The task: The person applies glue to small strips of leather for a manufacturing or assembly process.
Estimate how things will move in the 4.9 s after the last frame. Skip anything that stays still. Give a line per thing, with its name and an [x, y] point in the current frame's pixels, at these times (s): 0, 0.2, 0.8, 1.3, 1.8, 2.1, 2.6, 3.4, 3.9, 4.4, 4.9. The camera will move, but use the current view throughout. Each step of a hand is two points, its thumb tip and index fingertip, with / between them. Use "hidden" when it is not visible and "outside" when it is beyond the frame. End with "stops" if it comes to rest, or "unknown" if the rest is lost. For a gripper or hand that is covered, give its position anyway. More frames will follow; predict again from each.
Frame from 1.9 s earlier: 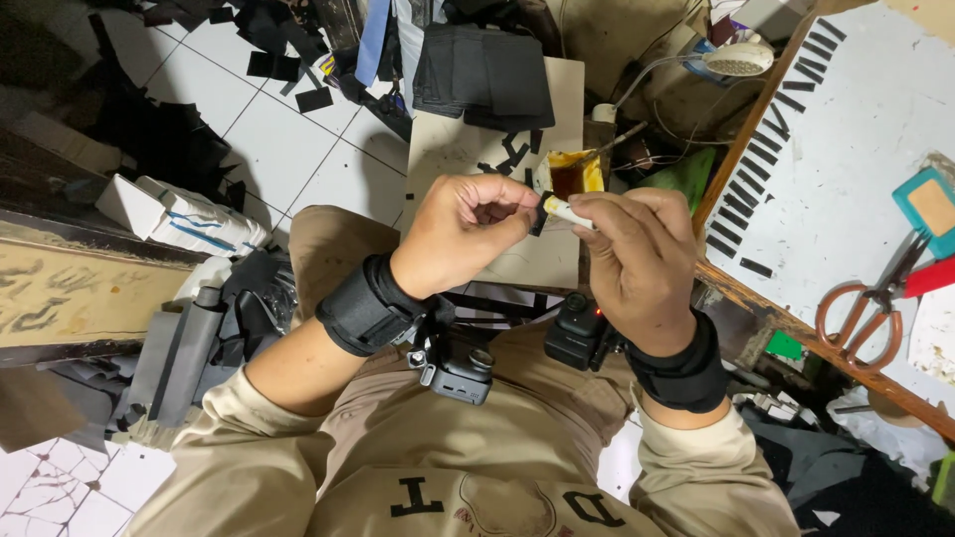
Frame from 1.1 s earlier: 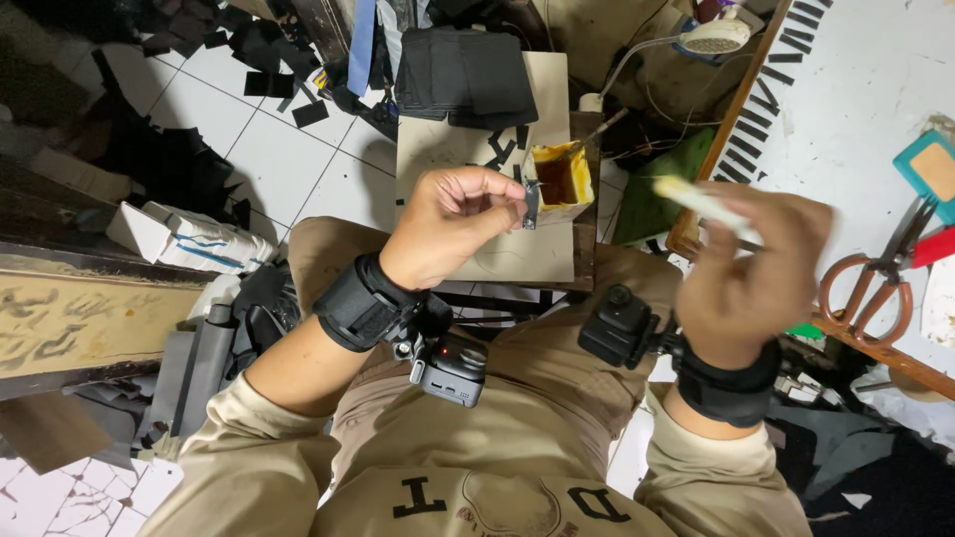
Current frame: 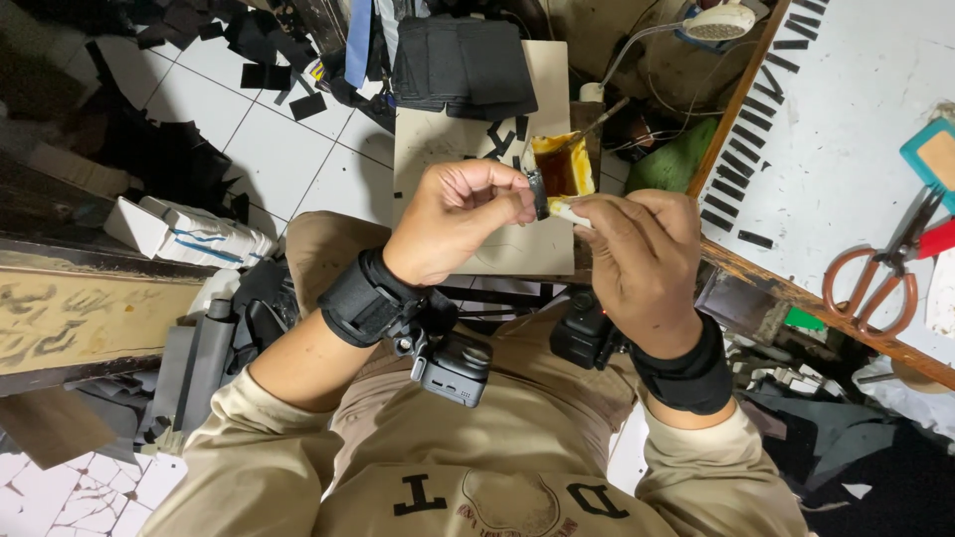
white glue applicator stick: [573, 213] [626, 213] [908, 310] [895, 316] [884, 319] [872, 318] [869, 320] [865, 316] [865, 316] [865, 313] [900, 298]
small black leather strip: [539, 195] [544, 193] [718, 222] hidden hidden hidden hidden hidden hidden hidden [745, 207]
left hand: [518, 200]/[530, 193] [521, 198]/[532, 191] [694, 210]/[696, 207] [712, 221]/[713, 219] [725, 215]/[720, 216] [732, 215]/[725, 219] [723, 215]/[721, 219] [718, 221]/[726, 216] [713, 218]/[720, 216] [716, 212]/[729, 208] [689, 168]/[674, 154]
right hand: [576, 218]/[578, 205] [638, 219]/[641, 204] [928, 319]/[922, 320] [917, 329]/[914, 325] [905, 331]/[900, 327] [893, 329]/[890, 326] [883, 328]/[885, 325] [880, 326]/[881, 323] [881, 325]/[882, 322] [882, 323]/[882, 318] [925, 314]/[916, 311]

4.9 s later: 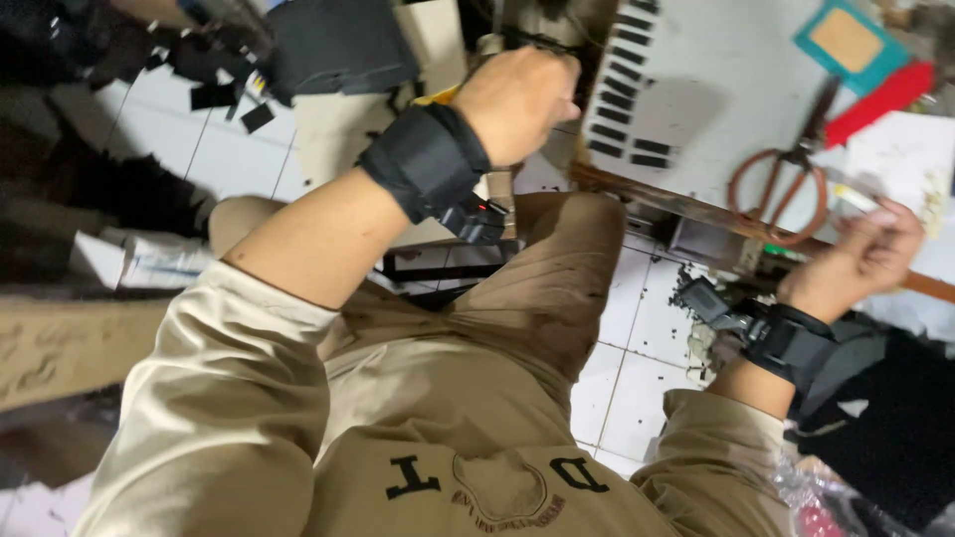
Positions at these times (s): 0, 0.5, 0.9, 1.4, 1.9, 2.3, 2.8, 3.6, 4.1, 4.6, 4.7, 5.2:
white glue applicator stick: [857, 198] [782, 137] [589, 119] [457, 126] [451, 125] [466, 122] [467, 83] [424, 111] [365, 121] [377, 111] [374, 113] [382, 115]
left hand: [571, 112]/[553, 101] [337, 129]/[326, 155] [359, 158]/[371, 148] [384, 164]/[389, 168] [389, 172]/[385, 175] [391, 176]/[381, 177] [395, 178]/[386, 176] [351, 158]/[346, 144] [343, 152]/[354, 140] [356, 155]/[367, 143] [358, 156]/[374, 151] [350, 153]/[363, 141]
right hand: [884, 210]/[877, 208] [809, 145]/[806, 148] [607, 110]/[608, 106] [459, 121]/[461, 111] [449, 123]/[449, 115] [466, 108]/[474, 108] [471, 68]/[471, 72] [435, 97]/[436, 97] [378, 111]/[379, 105] [389, 100]/[386, 97] [387, 101]/[384, 96] [395, 105]/[400, 95]

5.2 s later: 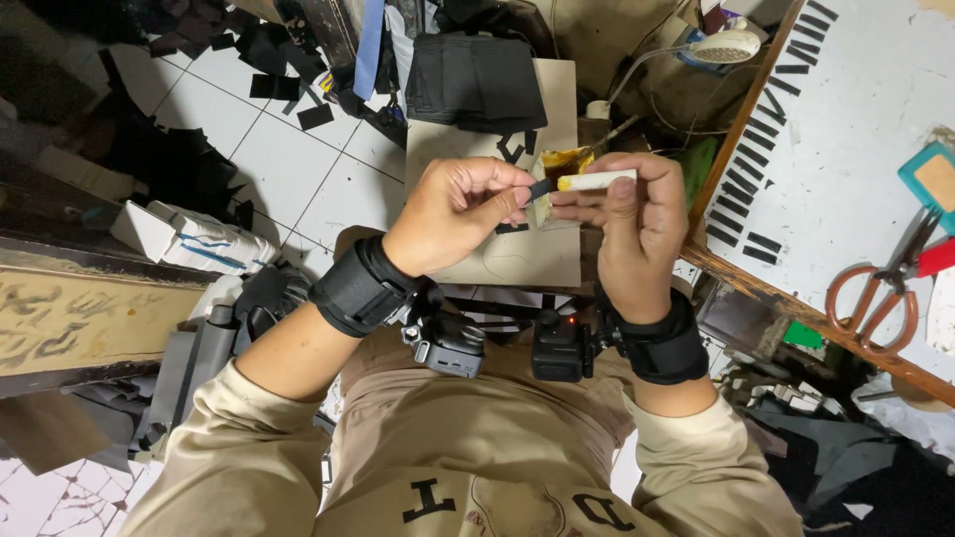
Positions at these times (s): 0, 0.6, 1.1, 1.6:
white glue applicator stick: [595, 180] [592, 182] [570, 187] [561, 183]
right hand: [624, 179]/[612, 166] [621, 177]/[606, 169] [578, 188]/[588, 173] [560, 187]/[570, 172]

